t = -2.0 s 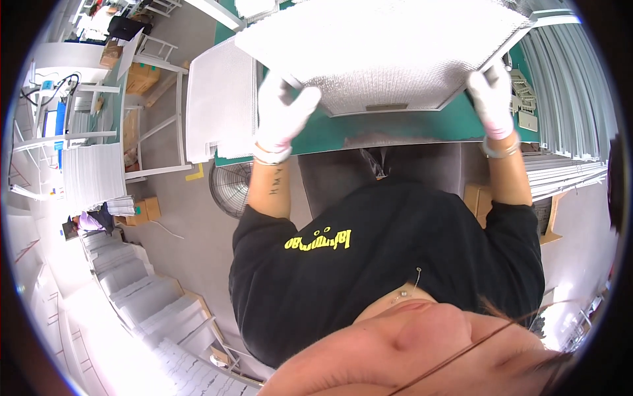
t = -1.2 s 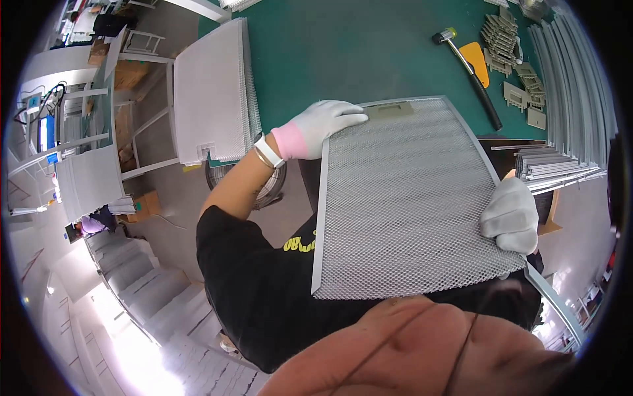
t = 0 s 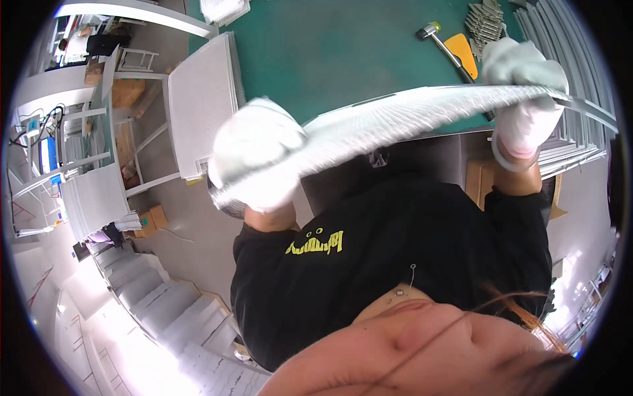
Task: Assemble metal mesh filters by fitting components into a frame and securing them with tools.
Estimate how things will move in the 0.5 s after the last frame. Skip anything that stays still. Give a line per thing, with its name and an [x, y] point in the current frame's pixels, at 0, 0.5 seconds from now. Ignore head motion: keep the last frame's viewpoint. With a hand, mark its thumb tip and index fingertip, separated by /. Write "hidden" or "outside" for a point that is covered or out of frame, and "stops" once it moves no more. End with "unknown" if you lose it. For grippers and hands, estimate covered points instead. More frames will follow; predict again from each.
framed metal mesh filter: [386, 121] [412, 192]
left hand: [289, 177]/[267, 153] [328, 149]/[341, 122]
right hand: [539, 97]/[518, 101] [488, 203]/[506, 181]

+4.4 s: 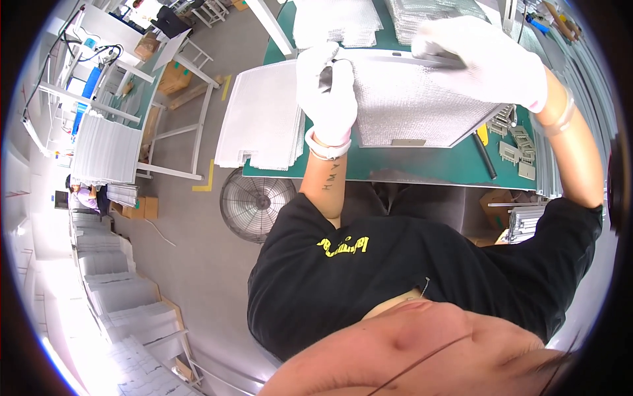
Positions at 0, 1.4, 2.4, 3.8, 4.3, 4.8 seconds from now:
framed metal mesh filter: [410, 99] [383, 93] [390, 87] [377, 88] [383, 82] [382, 82]
mallet with black handle: [482, 150] [495, 133] [524, 143] [485, 144] stops
electric screwdriver with screw feeder: hidden hidden hidden [547, 59] [519, 52] [471, 46]
left hand: [335, 62]/[328, 46] [457, 111]/[482, 111] [462, 100]/[458, 86] [476, 109]/[461, 112] [477, 94]/[471, 92] [475, 100]/[472, 95]
right hand: [440, 64]/[400, 41] [495, 158]/[502, 137] [499, 178]/[517, 153] [521, 66]/[542, 50] unknown

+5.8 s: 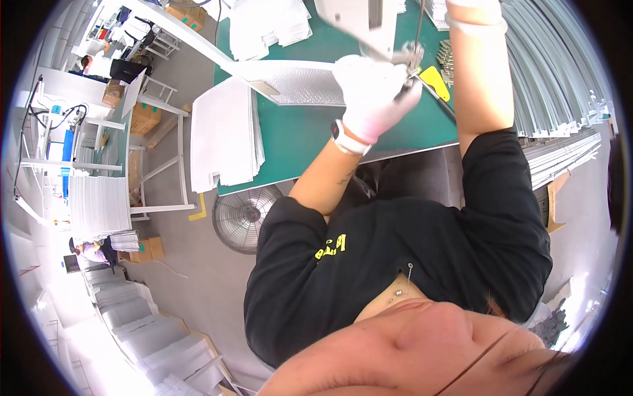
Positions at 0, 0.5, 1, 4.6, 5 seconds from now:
framed metal mesh filter: [312, 82] [326, 141] [391, 168] hidden hidden
electric screwdriver with screw feeder: [391, 20] [383, 29] [426, 38] outside outside
notched metal mesh sheet: [223, 134] [223, 134] [223, 134] [199, 123] [344, 119]
left hand: [412, 86]/[402, 87] [335, 198]/[329, 184] [376, 148]/[367, 143] [185, 159]/[181, 158] [381, 160]/[360, 138]

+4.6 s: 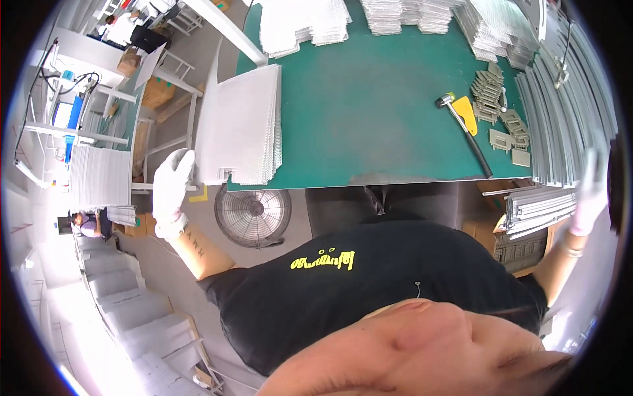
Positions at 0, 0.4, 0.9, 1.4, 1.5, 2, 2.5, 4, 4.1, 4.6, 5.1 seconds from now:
notched metal mesh sheet: [216, 117] [369, 137] [370, 127] [370, 127] [370, 127] [370, 127] hidden hidden hidden hidden hidden
notched metal mesh sheet: hidden hidden hidden hidden hidden [360, 90] [369, 124] [372, 118] [372, 118] [372, 118] hidden
notched metal mesh sheet: hidden hidden hidden hidden hidden hidden hidden hidden hidden [366, 78] [366, 114]
left hand: [197, 155]/[192, 151] [399, 185]/[381, 156] [368, 141]/[354, 109] [365, 140]/[350, 110] unknown
right hand: [575, 151]/[579, 131] [405, 127]/[397, 107] [336, 20]/[345, 11] outside outside [425, 99]/[420, 80] [417, 162]/[419, 146] outside outside [447, 89]/[446, 70] [420, 155]/[423, 135]

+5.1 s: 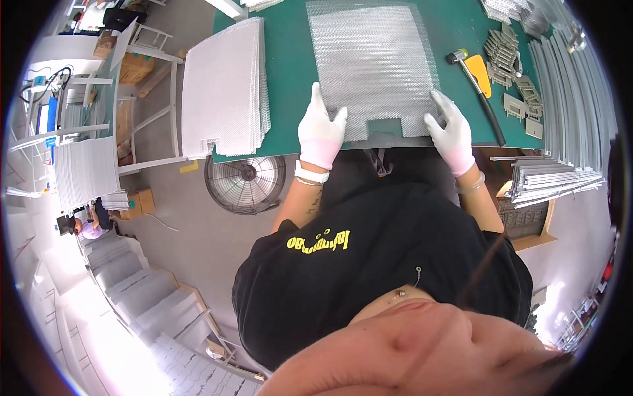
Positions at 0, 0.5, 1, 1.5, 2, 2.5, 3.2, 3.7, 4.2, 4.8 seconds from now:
notched metal mesh sheet: [374, 69] [372, 70] [370, 69] [353, 71] [353, 71] [353, 71] hidden hidden hidden hidden
notched metal mesh sheet: hidden hidden hidden hidden hidden outside [371, 70] [377, 79] [380, 77] [384, 66]
left hand: [346, 109]/[313, 84] [343, 110]/[313, 84] [344, 112]/[315, 85] [344, 112]/[328, 78] [357, 103]/[340, 77] [359, 109]/[342, 84] [351, 116]/[312, 85] [354, 118]/[330, 90] [353, 115]/[327, 83] [351, 103]/[327, 70]
right hand: [429, 115]/[433, 93] [424, 116]/[428, 94] [425, 115]/[428, 92] [410, 72]/[410, 55] outside outside [435, 120]/[437, 93] [427, 122]/[431, 97] [429, 122]/[432, 100] outside

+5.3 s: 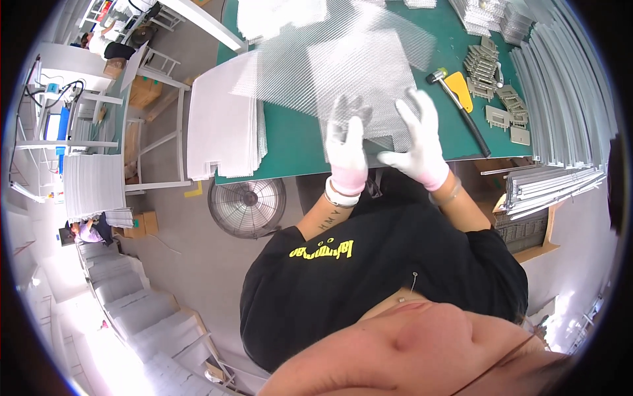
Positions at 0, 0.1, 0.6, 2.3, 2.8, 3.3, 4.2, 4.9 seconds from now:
notched metal mesh sheet: [331, 64] [328, 77] [366, 92] [373, 111] [373, 112] [372, 114] [371, 115] [389, 132]
gray plastic latch: hidden hidden hidden [391, 181] [390, 179] [386, 173] [385, 172] [421, 181]
left hand: [355, 122]/[341, 97] [335, 127]/[322, 105] [352, 129]/[323, 102] [361, 168]/[369, 168] [360, 167]/[369, 167] [375, 171]/[382, 174] [378, 180]/[387, 179] [418, 168]/[424, 137]
right hand: [386, 145]/[408, 93] [409, 132]/[433, 85] [412, 123]/[427, 86] [398, 181]/[387, 175] [395, 179]/[390, 173] [396, 172]/[393, 168] [409, 166]/[402, 171] [439, 170]/[425, 171]

